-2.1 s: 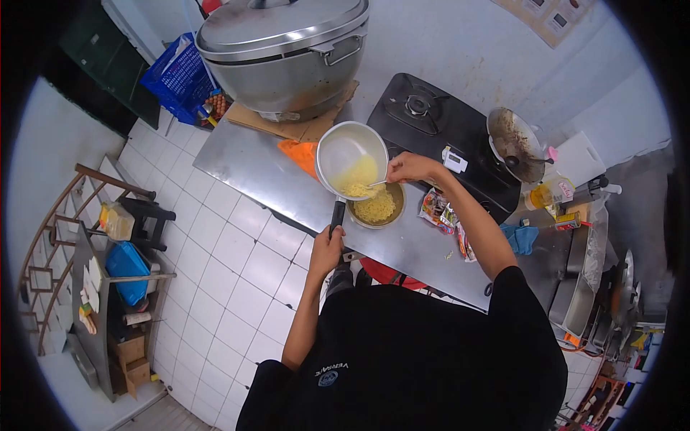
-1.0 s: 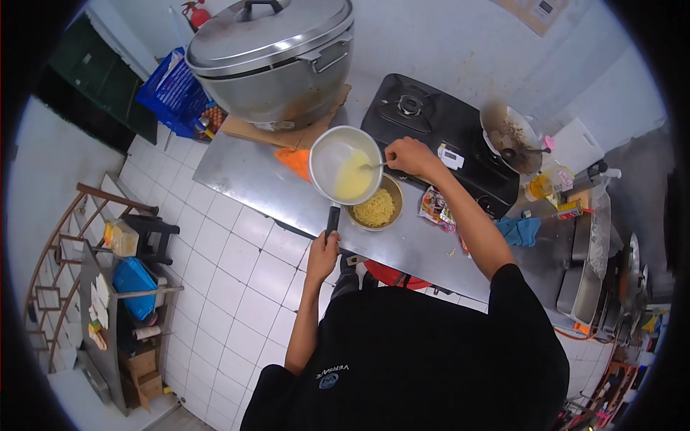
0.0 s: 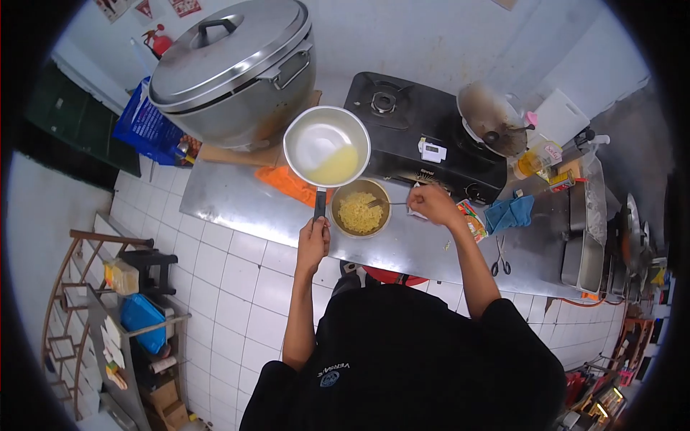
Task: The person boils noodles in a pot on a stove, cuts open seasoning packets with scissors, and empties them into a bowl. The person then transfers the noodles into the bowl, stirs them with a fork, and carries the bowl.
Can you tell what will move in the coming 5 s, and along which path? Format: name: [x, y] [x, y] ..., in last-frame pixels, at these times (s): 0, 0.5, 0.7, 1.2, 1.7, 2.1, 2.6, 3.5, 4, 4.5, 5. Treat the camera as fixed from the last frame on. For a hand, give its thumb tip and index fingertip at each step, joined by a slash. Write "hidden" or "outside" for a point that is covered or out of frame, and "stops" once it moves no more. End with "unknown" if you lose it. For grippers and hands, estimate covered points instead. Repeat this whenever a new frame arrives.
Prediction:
white saucepan with black handle: [327, 147] [372, 101] [377, 89] [382, 85] stops
metal fork: [390, 204] [397, 211] [392, 215] [381, 215] [372, 217] [370, 212] [376, 197] [373, 222] [379, 221] [384, 220] [386, 213]
left hand: [321, 218]/[329, 227] [363, 147]/[369, 155] [376, 124]/[381, 132] [387, 122]/[394, 135] [335, 204]/[336, 201] [337, 203]/[340, 199] [335, 204]/[338, 201] [333, 210]/[336, 204] [332, 212]/[334, 205] stops
right hand: [412, 205]/[414, 203] [414, 225]/[415, 220] [405, 229]/[406, 224] [396, 227]/[392, 220] [387, 219]/[386, 219] [386, 217]/[388, 221] [389, 206]/[391, 209] [384, 220]/[389, 222] [382, 220]/[388, 222] [379, 221]/[387, 223] [402, 216]/[401, 216]

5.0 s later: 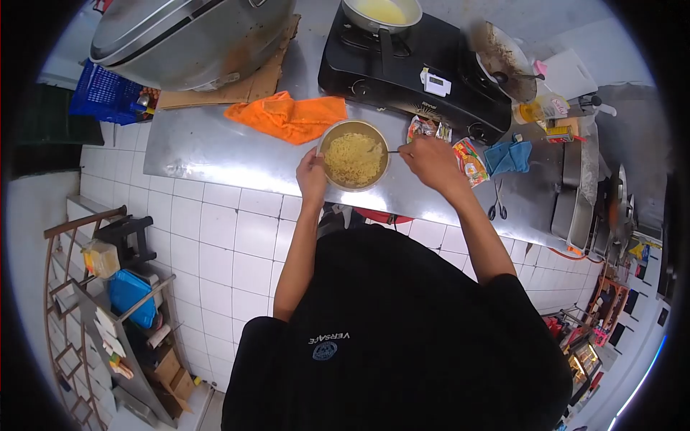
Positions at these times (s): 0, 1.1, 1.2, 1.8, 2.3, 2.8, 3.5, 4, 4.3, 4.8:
metal fork: [390, 152] [370, 161] [379, 164] [367, 165] [373, 149] [379, 167] [379, 151] [370, 154] [362, 163] [381, 173]
right hand: [410, 156]/[407, 156] [384, 165]/[386, 167] [383, 165]/[385, 168] [378, 162]/[383, 165] [388, 155]/[391, 158] [381, 167]/[386, 170] [378, 159]/[384, 162] [383, 155]/[385, 157] [377, 168]/[383, 170] [413, 186]/[399, 172]

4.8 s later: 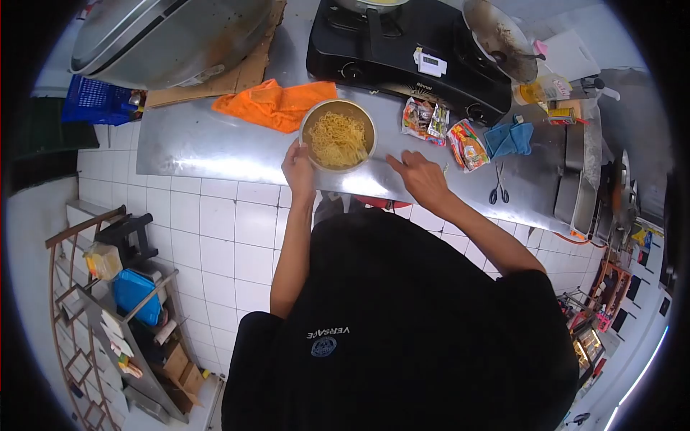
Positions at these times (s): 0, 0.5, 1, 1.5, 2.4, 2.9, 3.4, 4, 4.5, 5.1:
metal fork: [375, 158] [362, 116] [355, 144] [364, 148] [362, 137] [359, 155] [363, 141] [349, 131] [370, 156] [366, 113]
right hand: [409, 172]/[394, 157] [376, 121]/[379, 125] [371, 147]/[376, 147] [372, 140]/[378, 141] [374, 134]/[378, 133] [364, 150]/[372, 151] [368, 149]/[373, 145] [362, 142]/[366, 139] [401, 171]/[388, 159] [383, 120]/[388, 121]

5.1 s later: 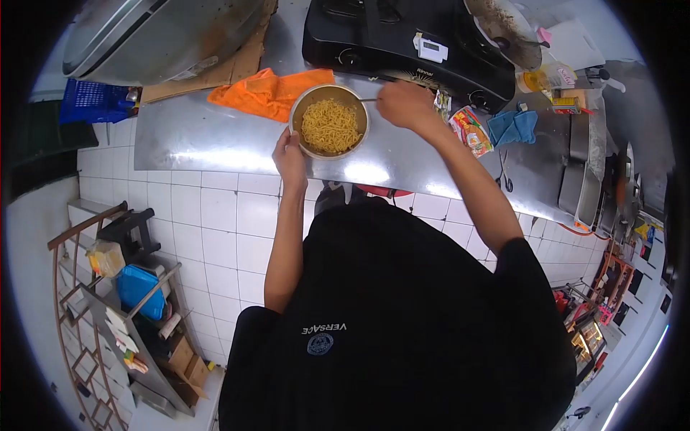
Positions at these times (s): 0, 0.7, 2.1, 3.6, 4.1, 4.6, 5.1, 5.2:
metal fork: [364, 100] [346, 119] [369, 116] [371, 133] [354, 142] [344, 141] [466, 302] [477, 325]
metal bowl of noodles: [329, 122] [332, 123] [331, 120] [326, 124] [327, 124] [326, 136] [463, 291] [479, 318]
left hand: [294, 132]/[294, 124] [297, 130]/[296, 125] [294, 125]/[295, 119] [292, 128]/[291, 122] [296, 121]/[299, 120] [303, 136]/[301, 128] [462, 275]/[462, 270] [482, 305]/[481, 301]
right hand: [382, 106]/[388, 108] [364, 126]/[371, 125] [373, 119]/[380, 118] [390, 160]/[395, 155] [365, 148]/[371, 147] [343, 144]/[351, 141] [469, 307]/[470, 300] [480, 330]/[480, 326]

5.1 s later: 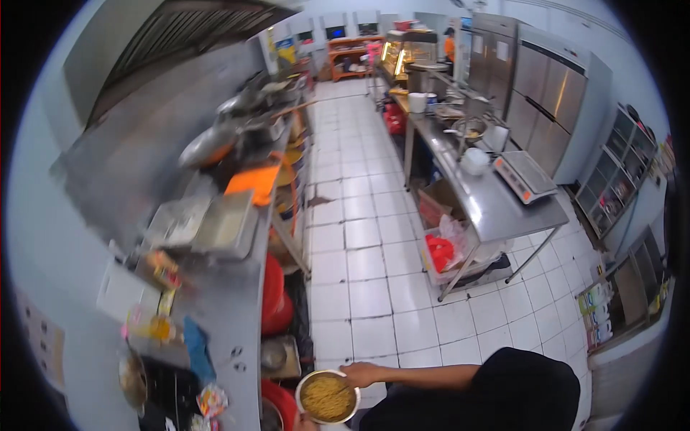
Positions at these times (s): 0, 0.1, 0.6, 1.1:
metal fork: [342, 388] [376, 350] [551, 280] [603, 246]
metal bowl of noodles: [328, 398] [362, 356] [544, 270] [597, 239]
left hand: [304, 412]/[305, 406] [336, 371]/[338, 367] [532, 254]/[528, 255] [590, 233]/[586, 233]
right hand: [344, 385]/[344, 375] [382, 343]/[383, 335] [557, 279]/[556, 286] [608, 243]/[608, 247]

